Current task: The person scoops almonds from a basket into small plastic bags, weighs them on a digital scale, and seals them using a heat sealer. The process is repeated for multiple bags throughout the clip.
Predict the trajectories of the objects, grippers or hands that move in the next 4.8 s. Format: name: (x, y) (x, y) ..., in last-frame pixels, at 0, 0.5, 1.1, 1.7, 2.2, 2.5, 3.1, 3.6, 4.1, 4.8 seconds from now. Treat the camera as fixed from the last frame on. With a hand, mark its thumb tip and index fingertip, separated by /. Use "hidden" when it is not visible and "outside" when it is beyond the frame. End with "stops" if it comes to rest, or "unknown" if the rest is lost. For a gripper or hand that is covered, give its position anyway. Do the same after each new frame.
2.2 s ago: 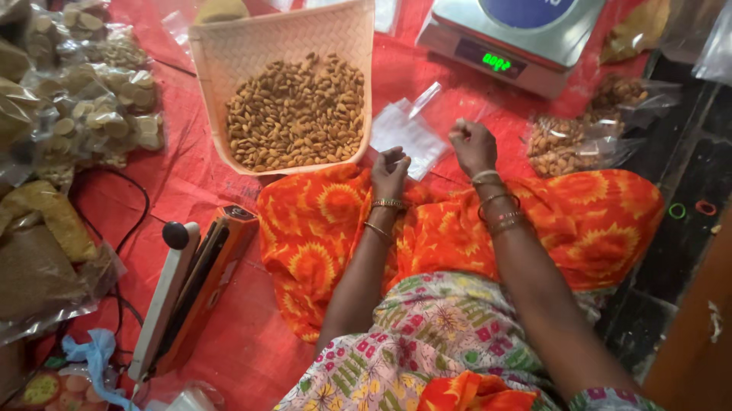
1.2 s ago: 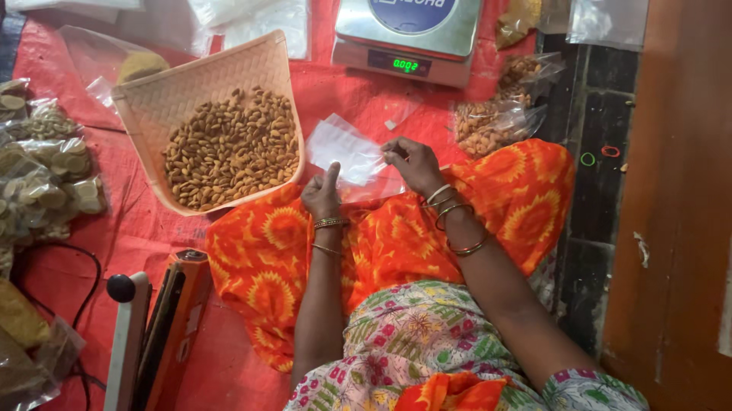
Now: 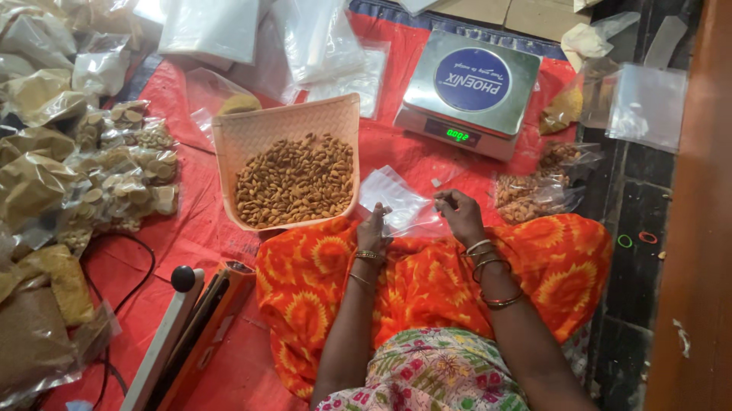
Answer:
small clear plastic bag of almonds: (412, 217) (412, 230) (409, 223) (420, 213) (338, 158) (253, 179) (254, 203) (247, 205) (247, 204) (300, 180)
left hand: (379, 206)/(391, 212) (389, 216)/(398, 215) (400, 211)/(391, 214) (421, 222)/(420, 196) (354, 186)/(329, 174) (269, 181)/(240, 180) (263, 195)/(237, 201) (260, 199)/(233, 205) (259, 200)/(232, 204) (299, 192)/(294, 176)
right hand: (439, 203)/(437, 199) (444, 188)/(444, 186) (420, 205)/(427, 209) (424, 208)/(434, 217) (413, 219)/(426, 227) (391, 214)/(396, 210) (341, 205)/(335, 186) (309, 229)/(287, 190) (315, 226)/(310, 218) (339, 192)/(337, 187)

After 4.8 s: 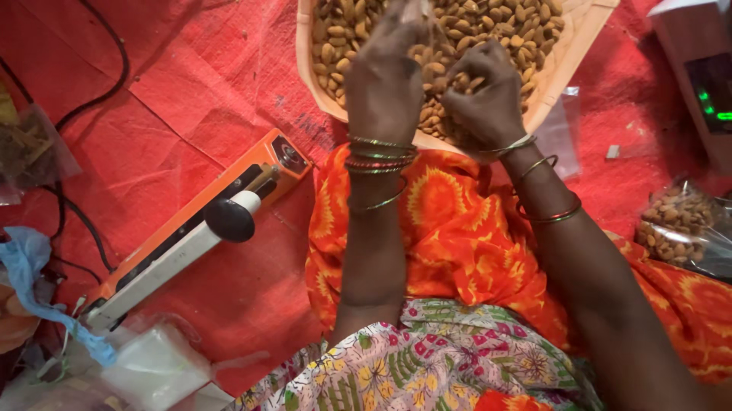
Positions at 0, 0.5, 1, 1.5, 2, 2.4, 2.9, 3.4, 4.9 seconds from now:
small clear plastic bag of almonds: (421, 40) (457, 47) (452, 47) (483, 96) (480, 88) (475, 76) (461, 74) (511, 87) (472, 38)
handful of almonds: (469, 82) (557, 42) (541, 39) (529, 37) (518, 35) (529, 21) hidden hidden hidden
left hand: (400, 63)/(415, 22) (467, 71)/(475, 67) (464, 79)/(470, 37) (478, 127)/(478, 58) (455, 88)/(479, 54) (472, 80)/(478, 40) (462, 67)/(467, 32) (520, 57)/(534, 22) (425, 45)/(428, 43)
right hand: (448, 89)/(456, 80) (525, 29)/(544, 25) (586, 40)/(530, 80) (442, 103)/(471, 53) (500, 36)/(503, 24) outside (548, 4)/(498, 13) (532, 46)/(508, 33) (619, 59)/(608, 31)

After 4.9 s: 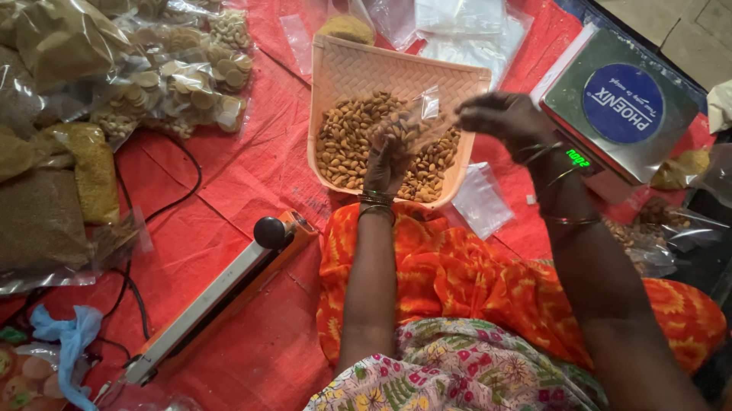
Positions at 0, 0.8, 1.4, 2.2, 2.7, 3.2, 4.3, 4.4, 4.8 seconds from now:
small clear plastic bag of almonds: (409, 128) (434, 137) (656, 121) (643, 98) hidden hidden hidden hidden hidden
left hand: (388, 139)/(390, 139) (442, 155)/(448, 144) (405, 136)/(400, 132) (413, 160)/(406, 144) (401, 147)/(399, 146) (362, 129)/(363, 122) (379, 137)/(380, 124) (389, 141)/(394, 130) (405, 147)/(405, 145)
right hand: (473, 114)/(466, 107) (457, 134)/(444, 129) (691, 128)/(675, 127) (689, 145)/(683, 138) (634, 165)/(632, 161) (618, 173)/(619, 167) (612, 173)/(609, 169) (610, 173)/(609, 167) (604, 173)/(604, 169)

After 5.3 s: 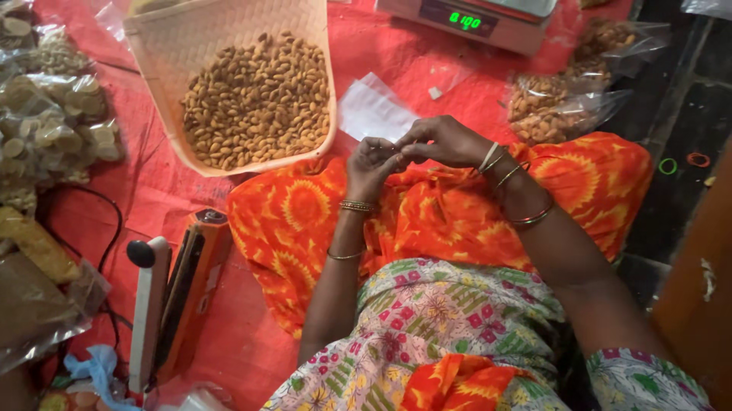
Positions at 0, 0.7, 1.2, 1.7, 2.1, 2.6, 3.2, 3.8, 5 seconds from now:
left hand: (400, 155)/(388, 146) (381, 149)/(374, 146) (314, 141)/(296, 126) (303, 130)/(300, 128) (310, 130)/(306, 126) (365, 138)/(358, 133) (396, 149)/(390, 147) (404, 157)/(399, 149) (404, 145)/(399, 146)
right hand: (407, 154)/(401, 149) (546, 11)/(548, 8) (513, 50)/(512, 33) (503, 68)/(502, 54) (495, 73)/(493, 61) (393, 132)/(382, 131) (505, 58)/(499, 54) (423, 150)/(421, 135) (445, 195)/(451, 192)

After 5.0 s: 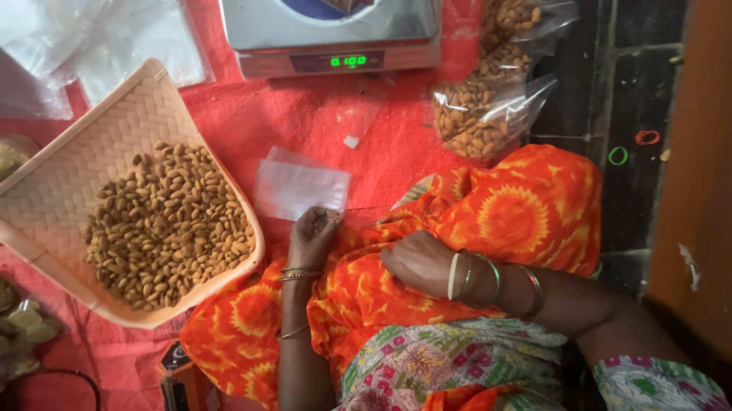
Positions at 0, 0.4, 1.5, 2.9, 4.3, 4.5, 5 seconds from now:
small clear plastic bag of almonds: (347, 5) (347, 5) (347, 5) (391, 139) (418, 230) stops
empty clear plastic bag: hidden hidden hidden hidden (307, 203) (324, 183) (342, 258)
left hand: (338, 219)/(334, 220) (331, 217)/(328, 214) (295, 241)/(326, 229) outside (238, 264)/(269, 268) (261, 254)/(292, 254) (302, 241)/(296, 224)
right hand: (395, 270)/(401, 263) (379, 211)/(383, 206) (428, 48)/(431, 17) (440, 116)/(446, 113) (316, 216)/(319, 165) (329, 188)/(328, 158) (332, 230)/(338, 230)

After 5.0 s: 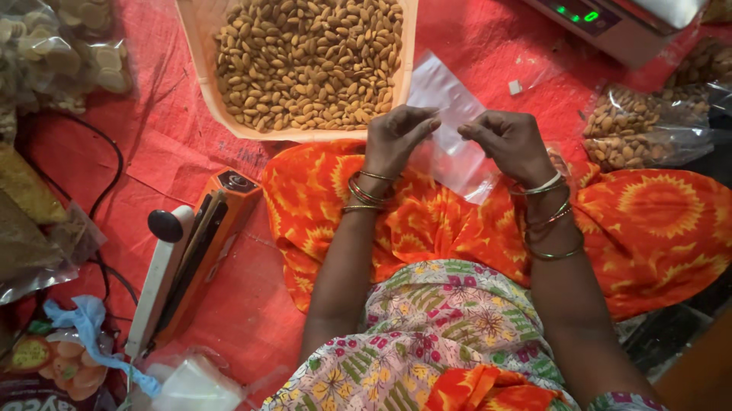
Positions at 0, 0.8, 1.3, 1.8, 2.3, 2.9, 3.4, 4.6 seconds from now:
empty clear plastic bag: (457, 160) (452, 170) (430, 171) (310, 197) (426, 276) (413, 284) (159, 137) (184, 92)
left hand: (440, 120)/(437, 103) (420, 135)/(422, 129) (416, 131)/(397, 143) (295, 202)/(281, 212) (468, 334)/(431, 316) (411, 325)/(417, 318) (158, 168)/(146, 164) (203, 114)/(170, 128)
right hand: (468, 127)/(466, 133) (514, 90)/(503, 115) (506, 98)/(498, 104) (459, 114)/(475, 87) (313, 104)/(318, 99) (340, 55)/(348, 54) (354, 114)/(351, 82) (293, 117)/(286, 109)

